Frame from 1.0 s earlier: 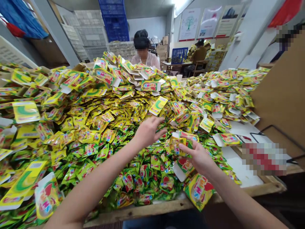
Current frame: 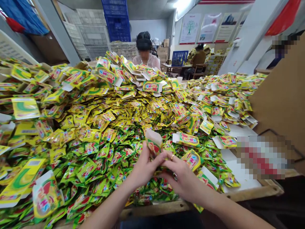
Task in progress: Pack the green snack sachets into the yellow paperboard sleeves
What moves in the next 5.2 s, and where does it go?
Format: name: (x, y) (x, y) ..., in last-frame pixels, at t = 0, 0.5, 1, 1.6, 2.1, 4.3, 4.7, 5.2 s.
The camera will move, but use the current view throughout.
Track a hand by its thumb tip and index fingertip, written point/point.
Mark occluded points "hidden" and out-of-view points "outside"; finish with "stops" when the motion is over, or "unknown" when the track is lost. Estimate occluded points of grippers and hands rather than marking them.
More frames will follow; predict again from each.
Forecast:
yellow paperboard sleeve: (154, 145) (158, 152) (156, 158) (152, 159) (153, 158) (155, 156) (213, 94) hidden
bunch of snack sachets: (164, 167) (178, 141) (166, 144) (157, 143) (154, 146) hidden hidden hidden
left hand: (163, 153)/(157, 146) (158, 157)/(153, 146) (158, 162)/(153, 149) (156, 160)/(149, 148) (158, 162)/(150, 150) (145, 154)/(148, 151) (144, 149)/(139, 140) (139, 148)/(136, 145)
right hand: (163, 170)/(154, 168) (171, 143)/(170, 136) (161, 148)/(156, 146) (153, 148)/(155, 148) (156, 147)/(155, 150) (161, 159)/(167, 145) (211, 97)/(207, 100) (154, 133)/(152, 131)

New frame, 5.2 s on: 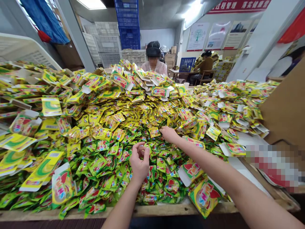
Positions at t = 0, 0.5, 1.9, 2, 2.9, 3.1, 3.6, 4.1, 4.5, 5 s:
yellow paperboard sleeve: (195, 143) (195, 143) (195, 143) (195, 143) (191, 150) (171, 151) (175, 162) (173, 164) stops
bunch of snack sachets: hidden (166, 137) (186, 178) (193, 182) (203, 170) (184, 172) (197, 155) (186, 155) (182, 154) (179, 148)
left hand: (147, 148)/(144, 145) (153, 134)/(155, 127) (185, 174)/(181, 173) (191, 173)/(188, 175) (192, 158)/(179, 139) (181, 154)/(172, 145) (178, 168)/(174, 152) (176, 169)/(174, 153) (175, 167)/(173, 150) (180, 169)/(172, 163)
right hand: (160, 136)/(158, 133) (165, 144)/(164, 139) (190, 183)/(184, 175) (196, 182)/(191, 177) (199, 169)/(192, 163) (189, 179)/(179, 176) (194, 155)/(191, 151) (180, 158)/(184, 166) (176, 159)/(177, 161) (174, 153)/(174, 147)

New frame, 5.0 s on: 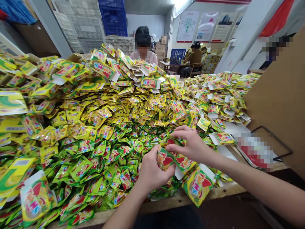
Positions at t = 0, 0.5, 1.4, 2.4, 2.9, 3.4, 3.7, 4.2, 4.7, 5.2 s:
yellow paperboard sleeve: (165, 159) (165, 157) (163, 158) (165, 150) (178, 159) (247, 64) hidden hidden hidden hidden
yellow snack sachets: hidden hidden hidden hidden hidden hidden hidden (187, 124) (186, 134) (185, 140)
left hand: (173, 163)/(165, 158) (168, 164)/(162, 147) (163, 161)/(162, 148) (161, 151)/(157, 145) (166, 152)/(157, 138) (160, 145)/(146, 133) (161, 145)/(149, 133) (150, 130)/(150, 127) (152, 130)/(151, 128) (161, 127)/(156, 122)
right hand: (167, 148)/(167, 142) (167, 151)/(165, 148) (161, 154)/(166, 163) (168, 153)/(166, 156) (186, 148)/(183, 146) (184, 119)/(182, 118) (182, 127)/(177, 127) (187, 121)/(188, 122) (190, 137)/(187, 130) (186, 137)/(185, 136)

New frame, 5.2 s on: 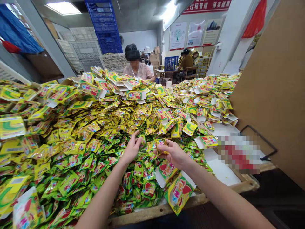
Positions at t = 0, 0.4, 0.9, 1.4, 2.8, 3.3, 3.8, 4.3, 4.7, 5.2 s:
yellow snack sachets: (160, 148) (154, 147) (149, 141) (139, 155) hidden (151, 167) (145, 165) (145, 172) (153, 166) (157, 159)
green snack sachet: (141, 139) (142, 142) (123, 150) (125, 160) (129, 167) (136, 164) (127, 168) (129, 171) (129, 179) (134, 178)
left hand: (142, 136)/(140, 132) (142, 143)/(139, 140) (124, 151)/(123, 150) (130, 163)/(125, 163) (123, 170)/(124, 176) (127, 167)/(129, 173) (118, 162)/(122, 168) (122, 167)/(124, 174) (110, 176)/(131, 176) (143, 178)/(136, 177)
right hand: (158, 146)/(161, 144) (147, 149)/(154, 146) (142, 146)/(148, 143) (129, 160)/(130, 156) unknown

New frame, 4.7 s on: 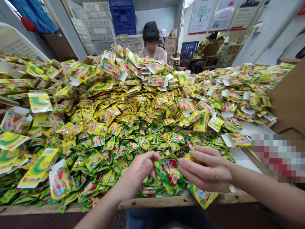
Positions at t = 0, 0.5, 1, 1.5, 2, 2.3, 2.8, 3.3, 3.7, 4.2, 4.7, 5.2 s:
yellow paperboard sleeve: (194, 118) (194, 118) (194, 118) (194, 118) (194, 118) (198, 115) (191, 125) (173, 143) (169, 150) (169, 150) (165, 148) (165, 147)
yellow snack sachets: (189, 158) (194, 152) (173, 157) (168, 150) (191, 153) (235, 151) (203, 141) (208, 140) (184, 136) (176, 135) (172, 134) (166, 133)
green snack sachet: (167, 169) (167, 167) (159, 157) (164, 150) (189, 153) (235, 151) (223, 146) (208, 140) (184, 136) (176, 135) (172, 134) hidden
left hand: (151, 163)/(163, 165) (180, 170)/(168, 167) (161, 155)/(161, 162) (162, 149)/(160, 146) (181, 147)/(181, 150) (193, 124)/(188, 119) (182, 127)/(177, 118) (170, 148)/(166, 135) (170, 154)/(167, 140) (172, 157)/(168, 143) (168, 154)/(163, 143) (167, 153)/(160, 141)
right hand: (179, 171)/(177, 172) (183, 151)/(178, 149) (171, 162)/(170, 156) (162, 156)/(165, 149) (187, 152)/(182, 158) (230, 146)/(222, 147) (202, 142)/(191, 138) (200, 141)/(197, 142) (177, 140)/(184, 146) (172, 137)/(175, 138) (171, 137)/(170, 134) (164, 132)/(173, 134)

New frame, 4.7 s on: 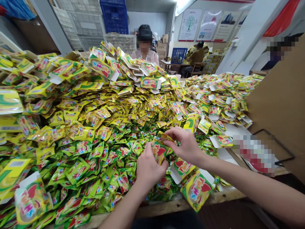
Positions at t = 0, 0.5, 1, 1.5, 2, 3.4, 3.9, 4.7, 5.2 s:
yellow paperboard sleeve: (159, 153) (159, 152) (158, 149) (165, 159) (167, 161) (240, 78) hidden hidden hidden
bunch of snack sachets: hidden hidden hidden hidden hidden hidden (174, 123) (182, 136) (211, 152)
left hand: (162, 159)/(156, 147) (160, 157)/(153, 144) (157, 155)/(154, 141) (161, 165)/(165, 149) (163, 167)/(167, 146) (147, 140)/(143, 134) (147, 139)/(145, 137) (175, 137)/(174, 134) (185, 128)/(186, 130)
right hand: (165, 141)/(164, 138) (157, 135)/(167, 138) (164, 145)/(164, 141) (170, 160)/(168, 151) (165, 162)/(167, 152) (230, 90)/(219, 96) (172, 128)/(172, 131) (186, 137)/(184, 135) (210, 155)/(203, 151)

